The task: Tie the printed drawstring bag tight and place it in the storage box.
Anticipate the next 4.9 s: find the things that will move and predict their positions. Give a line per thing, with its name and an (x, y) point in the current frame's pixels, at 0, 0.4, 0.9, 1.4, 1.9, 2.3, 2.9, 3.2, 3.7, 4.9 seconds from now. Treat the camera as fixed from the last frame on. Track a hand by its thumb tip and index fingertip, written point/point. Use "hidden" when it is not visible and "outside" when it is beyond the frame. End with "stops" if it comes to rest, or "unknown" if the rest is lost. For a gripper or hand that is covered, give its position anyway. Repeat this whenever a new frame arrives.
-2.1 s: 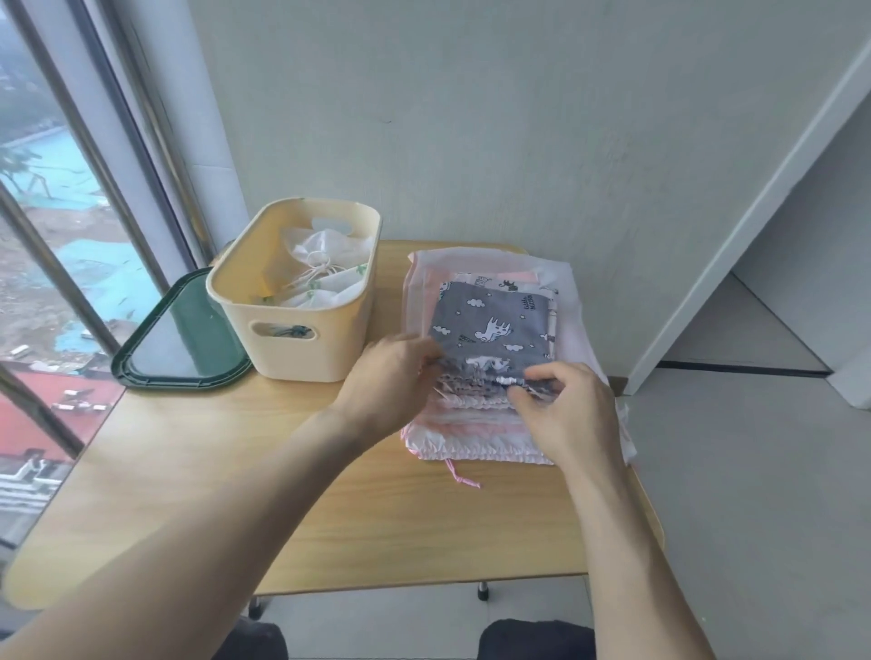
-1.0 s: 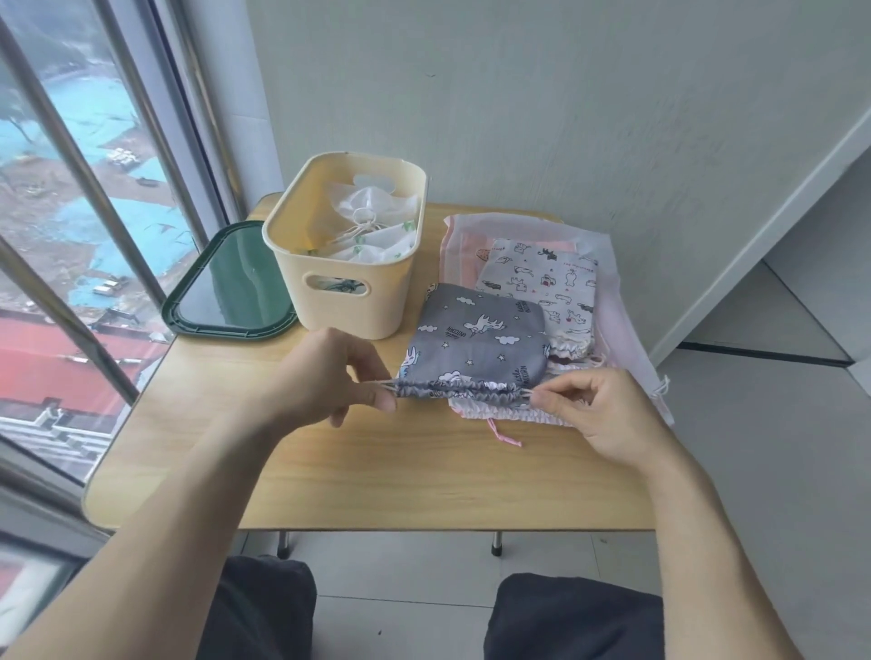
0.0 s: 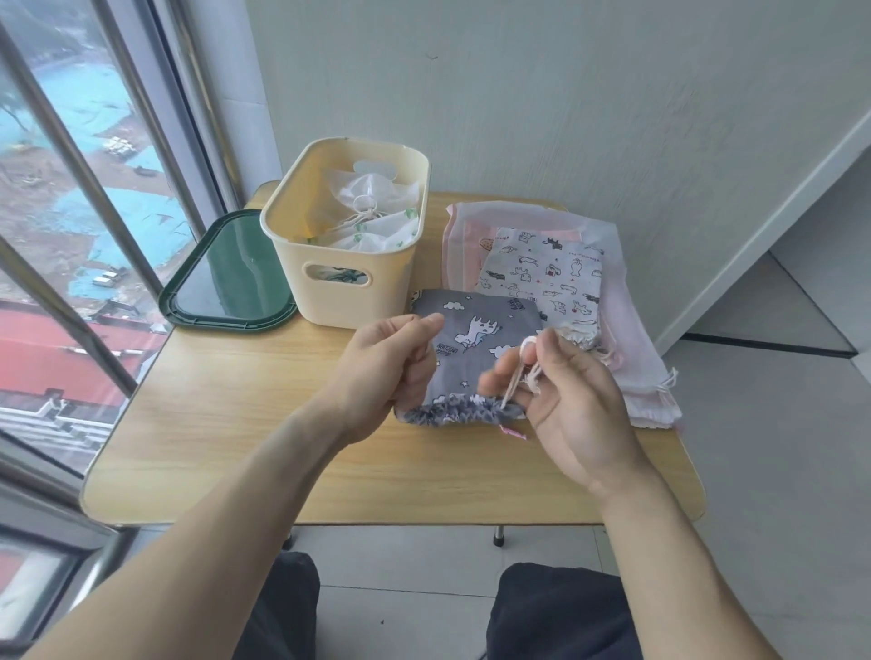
gray unicorn-print drawstring bag: (470, 355) (478, 365) (477, 373) (476, 389) (475, 387) (478, 389) (479, 380) (475, 378) (473, 391) (464, 422)
left hand: (441, 321)/(408, 356) (444, 332)/(405, 356) (406, 313)/(370, 333) (459, 336)/(467, 354) (489, 401)/(406, 432) (471, 414)/(449, 434) (478, 389)/(465, 409) (482, 376)/(473, 385) (492, 393)/(502, 382) (491, 442)/(439, 449)
right hand: (541, 335)/(518, 363) (534, 346)/(539, 376) (561, 348)/(572, 379) (517, 372)/(505, 385) (495, 355)/(476, 357) (520, 348)/(520, 354) (486, 405)/(490, 418) (483, 385)/(474, 397) (489, 412)/(467, 408) (474, 398)/(462, 399)

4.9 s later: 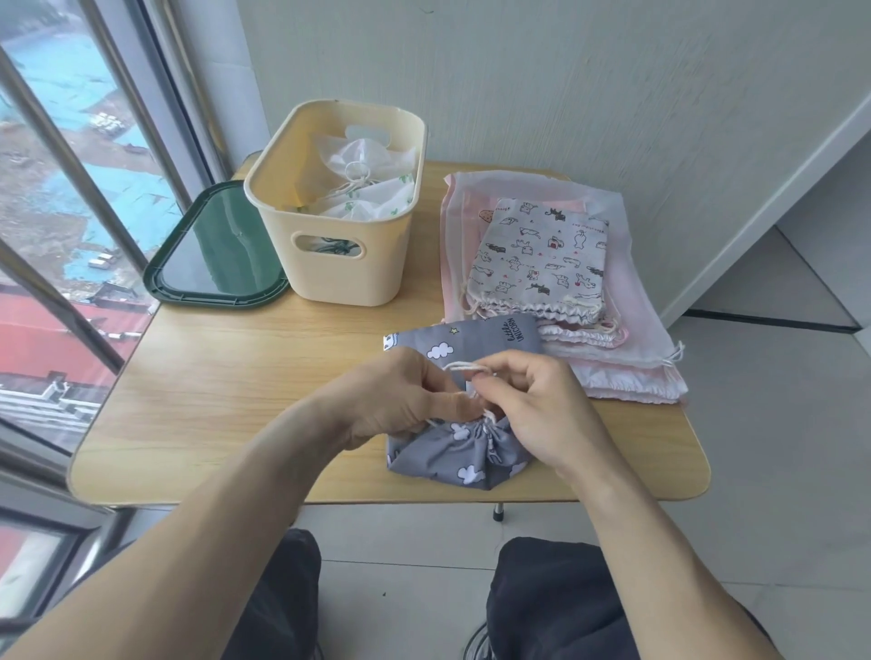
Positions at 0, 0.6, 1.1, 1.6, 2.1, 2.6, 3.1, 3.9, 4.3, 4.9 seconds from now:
gray unicorn-print drawstring bag: (463, 399) (477, 394) (459, 389) (454, 381) (453, 373) (458, 380) (466, 374) (472, 378) (480, 390) (470, 385)
left hand: (491, 419)/(437, 427) (473, 390)/(481, 382) (470, 393)/(458, 409) (462, 372)/(436, 380) (446, 346)/(438, 372) (464, 347)/(455, 377) (452, 344)/(447, 359) (392, 286)/(379, 329) (444, 328)/(434, 315) (501, 403)/(481, 410)
right hand: (473, 374)/(461, 376) (481, 360)/(466, 379) (477, 397)/(478, 334) (462, 385)/(470, 373) (480, 413)/(489, 418) (465, 372)/(472, 368) (511, 354)/(494, 380) (577, 311)/(588, 339) (541, 324)/(540, 351) (543, 324)/(539, 348)

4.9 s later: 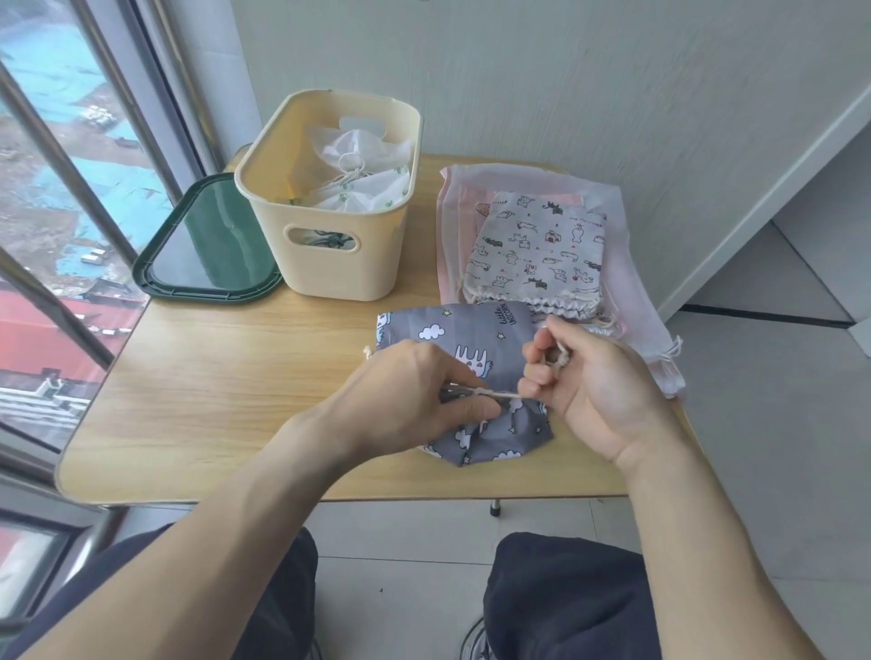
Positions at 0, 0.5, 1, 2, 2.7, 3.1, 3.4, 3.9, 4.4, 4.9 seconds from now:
gray unicorn-print drawstring bag: (467, 381) (454, 390) (450, 387) (449, 405) (447, 414) (451, 420) (450, 419) (451, 403) (443, 394) (439, 389)
left hand: (499, 399)/(478, 406) (489, 407)/(467, 407) (433, 317)/(424, 367) (485, 394)/(480, 421) (481, 386)/(470, 414) (488, 390)/(482, 415) (485, 392)/(477, 409) (480, 363)/(470, 370) (481, 371)/(473, 372) (478, 355)/(463, 355)
right hand: (540, 319)/(537, 344) (492, 389)/(470, 374) (468, 395)/(481, 410) (488, 384)/(485, 381) (481, 403)/(485, 397) (480, 409)/(499, 412) (483, 389)/(499, 398) (489, 383)/(491, 384) (479, 390)/(481, 395) (479, 377)/(486, 385)

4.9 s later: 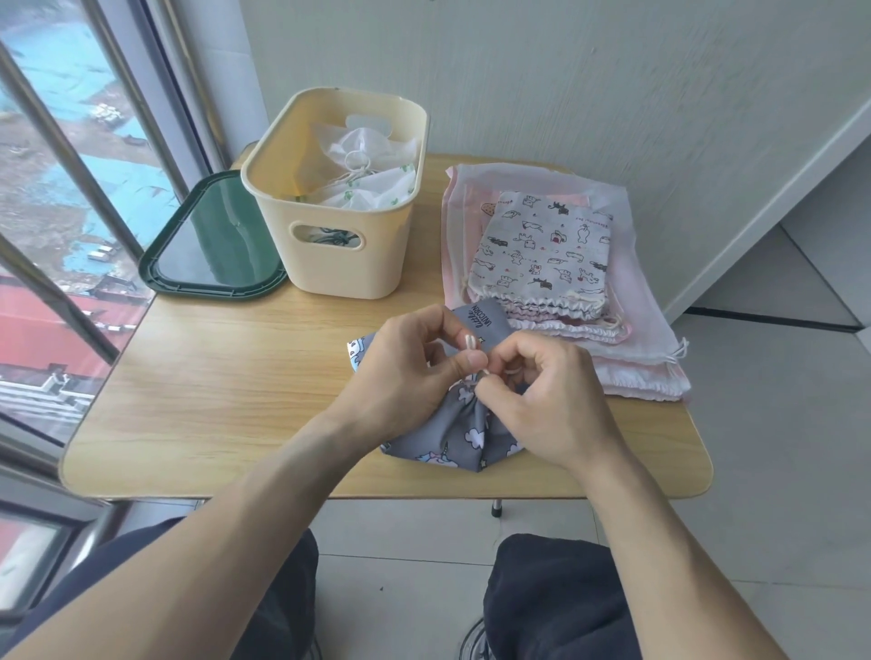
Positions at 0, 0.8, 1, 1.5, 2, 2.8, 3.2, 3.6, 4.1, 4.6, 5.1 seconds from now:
gray unicorn-print drawstring bag: (442, 388) (437, 382) (436, 383) (436, 383) (441, 388) (427, 391) (433, 403) (449, 307) (360, 145) (352, 155) (366, 168)
left hand: (482, 355)/(467, 354) (476, 331)/(458, 349) (460, 326)/(450, 351) (443, 327)/(429, 354) (426, 330)/(411, 349) (454, 340)/(431, 355) (439, 384)/(423, 341) (450, 283)/(427, 279) (340, 82)/(338, 65) (321, 97)/(276, 11) (315, 184)/(336, 188)
right hand: (483, 377)/(490, 384) (467, 363)/(476, 356) (469, 371)/(473, 376) (468, 399)/(479, 423) (453, 424)/(475, 446) (468, 399)/(485, 354) (479, 410)/(482, 363) (531, 303)/(582, 273) (505, 302)/(541, 276) (484, 295)/(521, 275) (483, 308)/(514, 289)

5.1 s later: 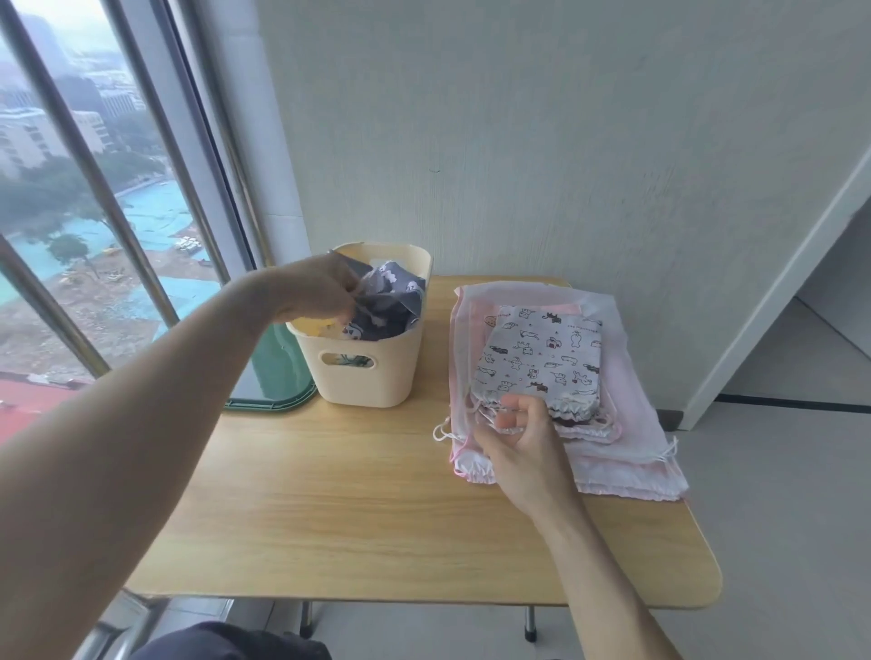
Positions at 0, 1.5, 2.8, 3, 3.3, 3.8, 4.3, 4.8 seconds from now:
gray unicorn-print drawstring bag: (382, 299) (362, 321) stops
white animal-print drawstring bag: (539, 361) (539, 361) (487, 393) (485, 399) (482, 399) (484, 390) (482, 396) (482, 424)
left hand: (339, 320)/(356, 321) (389, 258)/(382, 246) (431, 405)/(431, 410) (424, 444)/(427, 426) (400, 422)/(386, 450) (370, 372)/(379, 389) (391, 367)/(360, 404) (420, 425)/(380, 446)
right hand: (476, 415)/(503, 396) (537, 393)/(535, 390) (519, 407)/(535, 422) (513, 419)/(536, 439) (532, 406)/(557, 458) (584, 392)/(585, 428) (613, 388)/(614, 420) (546, 433)/(575, 460)

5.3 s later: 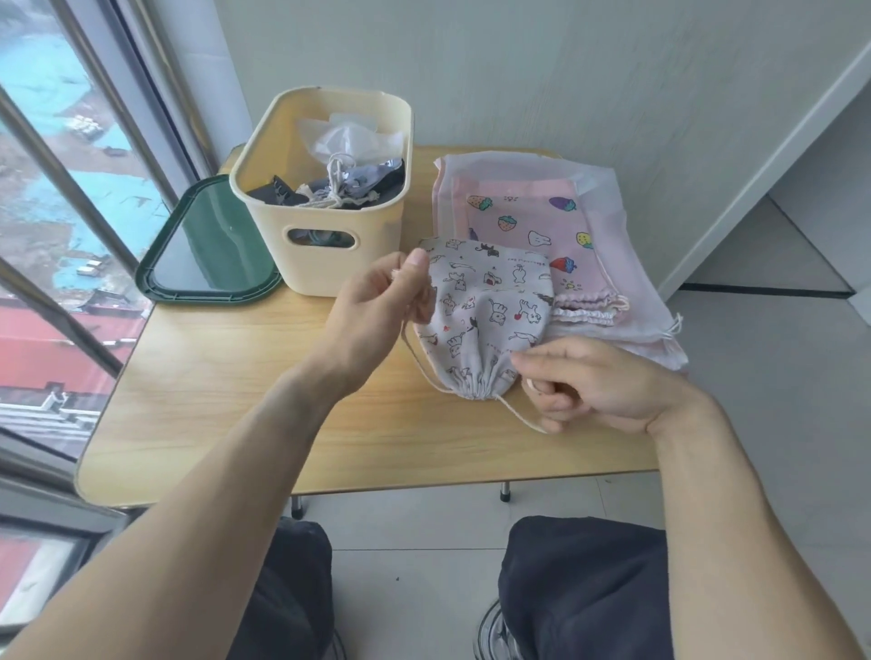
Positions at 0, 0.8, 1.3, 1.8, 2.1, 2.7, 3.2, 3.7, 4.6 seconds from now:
white animal-print drawstring bag: (483, 316) (479, 311) (483, 314) (478, 316) (477, 317) (482, 332) (474, 333) (467, 335) (466, 334)
left hand: (430, 258)/(425, 307) (471, 393)/(469, 379) (462, 351)/(448, 375) (479, 401)/(478, 389) (438, 349)/(465, 354) (436, 278)/(465, 292) (477, 332)/(467, 340) (459, 317)/(447, 355) (497, 380)/(453, 394)
right hand: (508, 357)/(547, 397) (519, 283)/(527, 284) (512, 345)/(520, 356) (493, 299)/(499, 319) (472, 324)/(488, 346) (481, 365)/(479, 390) (474, 349)/(482, 393) (471, 353)/(462, 376) (473, 347)/(463, 366)

